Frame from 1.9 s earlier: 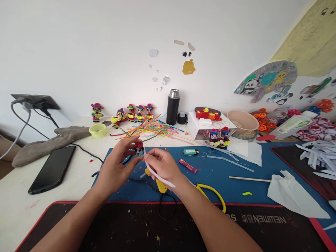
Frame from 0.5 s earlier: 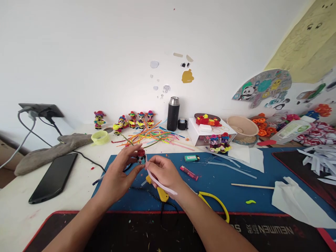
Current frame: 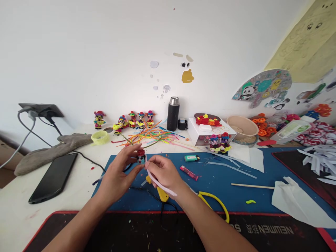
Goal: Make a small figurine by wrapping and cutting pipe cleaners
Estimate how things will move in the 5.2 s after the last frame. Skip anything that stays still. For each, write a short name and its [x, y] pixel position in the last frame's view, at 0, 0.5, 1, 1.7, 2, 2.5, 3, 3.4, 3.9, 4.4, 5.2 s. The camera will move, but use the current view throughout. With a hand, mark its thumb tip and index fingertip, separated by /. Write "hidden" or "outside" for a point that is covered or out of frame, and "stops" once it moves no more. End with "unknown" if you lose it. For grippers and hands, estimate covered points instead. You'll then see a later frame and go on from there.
pale pink pipe cleaner: [157, 182] [157, 183] [157, 183] [159, 179] [156, 181] [155, 188] [156, 193] [157, 188] [155, 188] [147, 164] [145, 164]
left hand: [141, 162]/[141, 145] [142, 162]/[141, 144] [142, 162]/[142, 145] [138, 160]/[138, 143] [138, 164]/[141, 150] [141, 162]/[147, 158] [142, 167]/[145, 169] [142, 165]/[143, 169] [139, 163]/[139, 167] [143, 162]/[141, 165] [145, 166]/[141, 170]
right hand: [145, 163]/[147, 168] [143, 163]/[146, 168] [143, 163]/[147, 169] [147, 161]/[148, 166] [144, 164]/[148, 170] [147, 169]/[147, 173] [148, 171]/[147, 174] [147, 167]/[147, 170] [146, 167]/[145, 171] [149, 165]/[147, 168] [150, 165]/[148, 167]

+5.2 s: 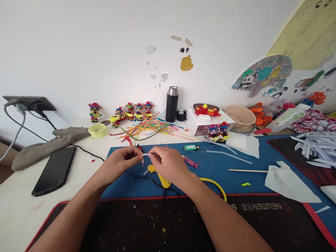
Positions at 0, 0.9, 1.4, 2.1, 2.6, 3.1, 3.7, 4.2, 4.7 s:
pale pink pipe cleaner: [146, 155] [147, 152] [146, 154] [146, 153] [158, 172] [162, 174] [161, 176] [161, 176] [146, 157]
left hand: [147, 156]/[142, 160] [147, 155]/[143, 157] [146, 157]/[141, 159] [144, 150]/[140, 152] [145, 149]/[142, 154] [147, 152]/[143, 156] [146, 152]/[143, 156] [146, 152]/[144, 156] [146, 157]/[142, 161]
right hand: [151, 155]/[149, 157] [149, 152]/[148, 158] [149, 153]/[147, 158] [145, 156]/[142, 160] [145, 152]/[145, 158] [146, 152]/[147, 160] [146, 153]/[146, 160] [146, 154]/[145, 161] [145, 156]/[145, 164]

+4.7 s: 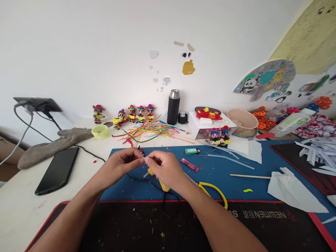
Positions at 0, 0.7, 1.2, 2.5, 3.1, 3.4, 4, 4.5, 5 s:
pale pink pipe cleaner: [146, 160] [148, 153] [152, 174] [150, 174] [146, 172] [146, 171] [146, 172] [144, 172] [146, 174]
left hand: [146, 159]/[142, 164] [147, 153]/[144, 157] [148, 155]/[143, 160] [147, 153]/[144, 159] [146, 151]/[142, 156] [146, 152]/[142, 157] [145, 155]/[142, 159] [145, 152]/[141, 157] [144, 156]/[143, 160]
right hand: [146, 158]/[145, 166] [146, 159]/[143, 164] [146, 154]/[145, 159] [145, 155]/[148, 161] [143, 158]/[146, 163] [144, 158]/[146, 164] stops

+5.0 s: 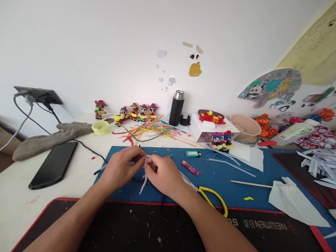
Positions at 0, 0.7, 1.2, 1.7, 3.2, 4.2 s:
pale pink pipe cleaner: [145, 175] [152, 158] [155, 169] [152, 169] [148, 159] [149, 170]
right hand: [146, 166]/[145, 166] [154, 156]/[152, 159] [152, 156]/[151, 161] [149, 159]/[147, 164] [149, 159]/[148, 162] [147, 156]/[146, 161]

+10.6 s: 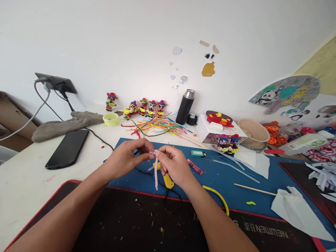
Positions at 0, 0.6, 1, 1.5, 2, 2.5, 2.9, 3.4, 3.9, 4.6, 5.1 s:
pale pink pipe cleaner: [156, 167] [157, 168] [158, 168] [155, 168] [152, 165] [155, 167] [156, 167] [153, 165] [148, 166] [144, 162] [151, 153]
right hand: [154, 151]/[156, 159] [154, 152]/[157, 159] [155, 152]/[157, 159] [154, 152]/[156, 159] [150, 155]/[152, 161] [152, 158]/[152, 164] [153, 155]/[154, 162] [152, 156]/[154, 162] [151, 153]/[152, 161] stops

